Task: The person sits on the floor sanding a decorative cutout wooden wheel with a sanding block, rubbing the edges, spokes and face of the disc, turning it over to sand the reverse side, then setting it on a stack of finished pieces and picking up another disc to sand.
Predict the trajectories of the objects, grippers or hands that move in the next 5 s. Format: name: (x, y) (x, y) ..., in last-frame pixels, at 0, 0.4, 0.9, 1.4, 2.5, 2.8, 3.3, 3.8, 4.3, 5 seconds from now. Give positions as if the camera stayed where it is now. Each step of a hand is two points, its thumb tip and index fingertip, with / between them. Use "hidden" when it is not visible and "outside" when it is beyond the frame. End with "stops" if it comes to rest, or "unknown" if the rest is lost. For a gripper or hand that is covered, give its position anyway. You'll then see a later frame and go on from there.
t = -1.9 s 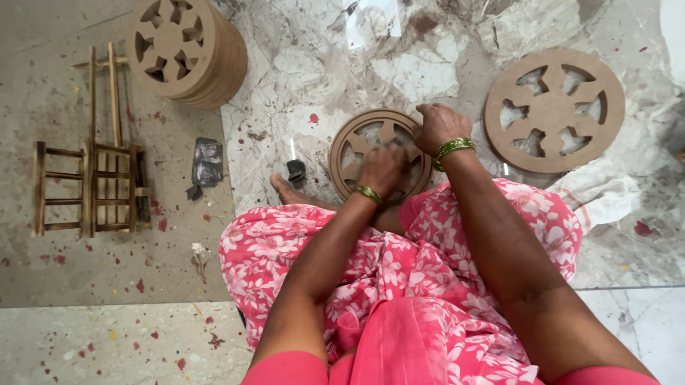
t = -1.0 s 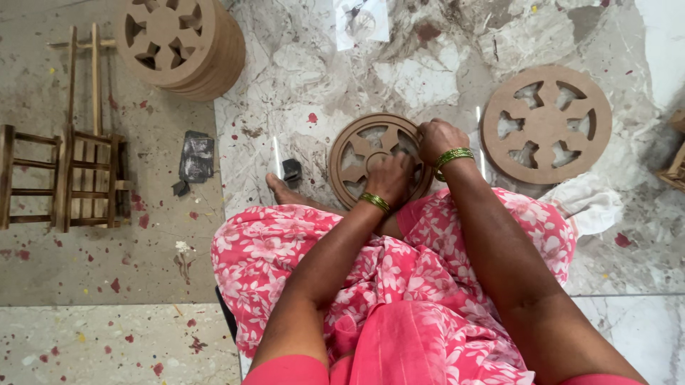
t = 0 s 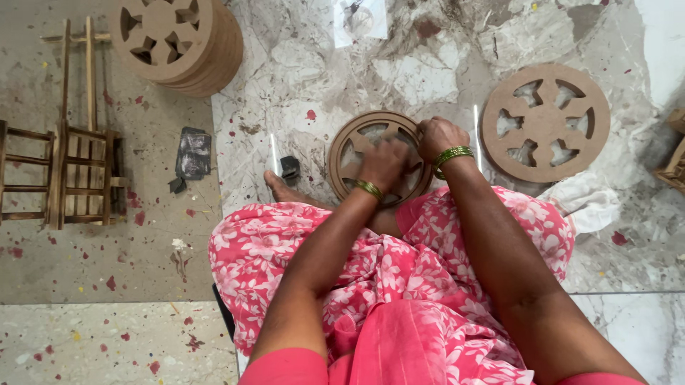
dark folded sandpaper pad: (392, 137) (406, 154) (406, 158) (401, 155) (378, 132) (392, 149) (386, 146) (387, 150) (391, 147) (390, 135)
left hand: (399, 151)/(400, 142) (407, 165)/(410, 155) (410, 172)/(416, 164) (403, 171)/(407, 159) (384, 153)/(386, 143) (392, 170)/(398, 156) (387, 158)/(385, 148) (385, 157)/(383, 150) (398, 171)/(393, 158) (392, 153)/(397, 146)
right hand: (424, 140)/(417, 129) (426, 139)/(418, 126) (425, 137)/(420, 122) (420, 137)/(420, 121) (426, 132)/(420, 120) (396, 139)/(384, 122) (370, 197)/(355, 183) (373, 197)/(361, 189) (388, 175)/(377, 163) (421, 135)/(418, 125)

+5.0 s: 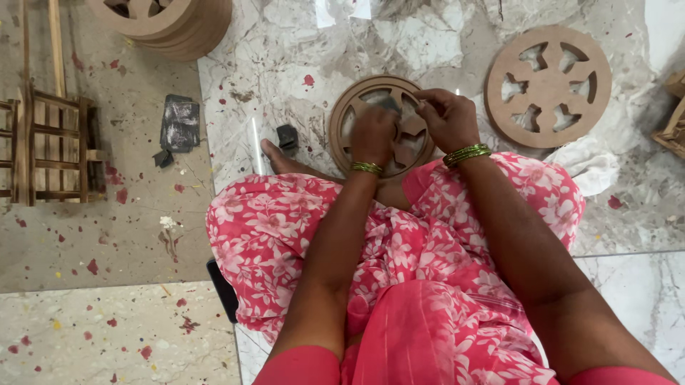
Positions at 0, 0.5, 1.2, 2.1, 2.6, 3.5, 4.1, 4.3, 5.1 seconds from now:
dark folded sandpaper pad: (387, 107) (387, 108) (380, 110) (370, 106) (370, 107) (367, 105) (379, 116) (390, 123) (399, 135)
left hand: (389, 126)/(394, 118) (386, 129)/(393, 118) (381, 124)/(385, 119) (372, 122)/(376, 110) (374, 127)/(378, 108) (375, 115)/(374, 108) (383, 134)/(387, 128) (392, 139)/(398, 129) (389, 141)/(400, 132)
right hand: (420, 105)/(418, 95) (424, 103)/(421, 95) (424, 102)/(419, 94) (428, 124)/(429, 113) (427, 123)/(428, 114) (431, 123)/(429, 114) (428, 122)/(427, 113) stops

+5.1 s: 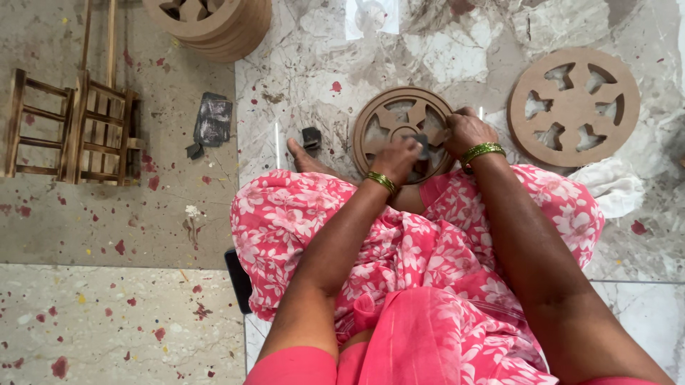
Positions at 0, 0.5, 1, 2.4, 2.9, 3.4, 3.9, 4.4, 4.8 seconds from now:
round cutout wooden wheel: (406, 136) (406, 136) (410, 136) (398, 127) (397, 123) stops
dark folded sandpaper pad: (418, 145) (373, 114) (374, 100) (401, 97) (417, 104) (398, 110) (409, 100) stops
left hand: (409, 151)/(420, 143) (367, 127)/(370, 115) (370, 109)/(368, 102) (405, 117)/(404, 102) (389, 119)/(388, 93) (381, 113)/(381, 89) stops
right hand: (447, 134)/(446, 123) (439, 129)/(454, 108) (453, 121)/(455, 111) (410, 111)/(420, 93) (419, 110)/(420, 103) (405, 130)/(397, 117) (414, 121)/(407, 105) (417, 115)/(412, 100) (414, 114)/(410, 101)

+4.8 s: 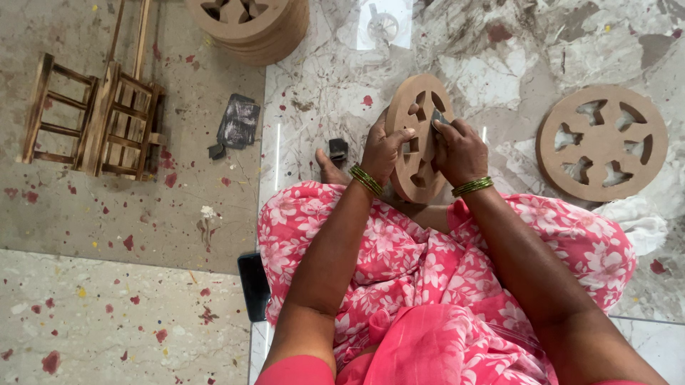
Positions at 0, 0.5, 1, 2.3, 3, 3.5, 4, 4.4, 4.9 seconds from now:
round cutout wooden wheel: (421, 139) (420, 139) (423, 139) (416, 136) (416, 129) (397, 118) (377, 83) (377, 83) (402, 135)
dark folded sandpaper pad: (439, 119) (438, 122) (432, 126) (420, 152) (477, 127) (441, 158) (449, 123) (476, 94) (424, 131)
left hand: (409, 132)/(412, 106) (409, 130)/(412, 105) (414, 131)/(417, 103) (396, 120)/(399, 105) (392, 108)/(388, 90) (377, 105)/(377, 100) (357, 102)/(355, 94) (360, 108)/(353, 94) (377, 130)/(381, 129)
right hand: (438, 134)/(435, 121) (435, 137)/(432, 126) (432, 146)/(426, 130) (413, 170)/(414, 162) (480, 129)/(484, 125) (451, 165)/(450, 153) (455, 132)/(454, 130) (472, 108)/(472, 105) (416, 167)/(418, 136)

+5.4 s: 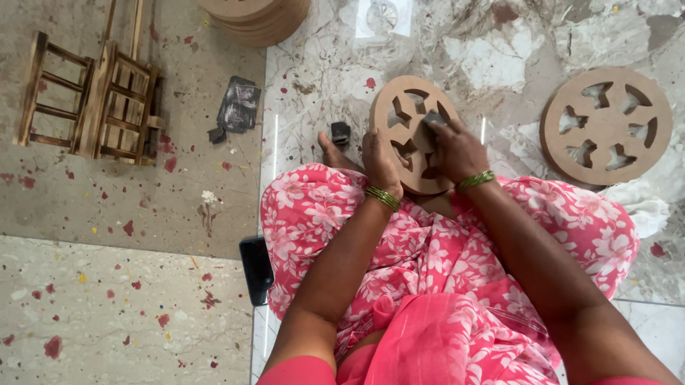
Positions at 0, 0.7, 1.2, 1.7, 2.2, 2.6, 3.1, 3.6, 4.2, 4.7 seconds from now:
round cutout wooden wheel: (416, 135) (422, 132) (424, 132) (425, 132) (426, 132) (426, 131) (426, 130) (429, 121) (435, 133) (437, 127)
dark folded sandpaper pad: (433, 122) (413, 125) (413, 120) (440, 109) (449, 112) (435, 107) (448, 108) (474, 100) (484, 92) (467, 103)
left hand: (372, 131)/(386, 130) (368, 124)/(377, 115) (372, 128)/(386, 119) (379, 129)/(392, 127) (380, 129)/(395, 125) (382, 127)/(397, 126) (386, 126)/(402, 134) (376, 122)/(392, 119) (392, 119)/(408, 126) (406, 117)/(407, 128)
right hand: (432, 145)/(429, 122) (420, 145)/(413, 123) (415, 144)/(414, 119) (436, 148)/(439, 111) (438, 151)/(448, 112) (431, 145)/(436, 109) (444, 134)/(447, 111) (469, 105)/(467, 110) (480, 105)/(481, 105) (464, 105)/(466, 104)

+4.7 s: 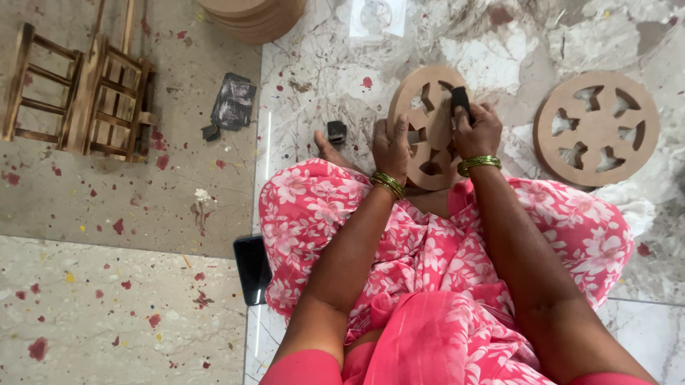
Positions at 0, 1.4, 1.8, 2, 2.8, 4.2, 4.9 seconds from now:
round cutout wooden wheel: (432, 127) (440, 142) (439, 143) (439, 142) (440, 142) (443, 127) (443, 117)
dark folded sandpaper pad: (461, 104) (448, 109) (446, 109) (446, 106) (467, 83) (500, 99) (498, 90)
left hand: (402, 117)/(402, 128) (414, 98)/(422, 108) (413, 98)/(419, 108) (413, 98)/(421, 109) (420, 91)/(434, 125) (422, 98)/(416, 96) (422, 101)/(424, 93)
right hand: (459, 106)/(461, 105) (440, 129)/(441, 104) (441, 132)/(441, 105) (442, 126)/(440, 101) (462, 107)/(460, 86) (496, 89)/(492, 94) (494, 91)/(494, 90)

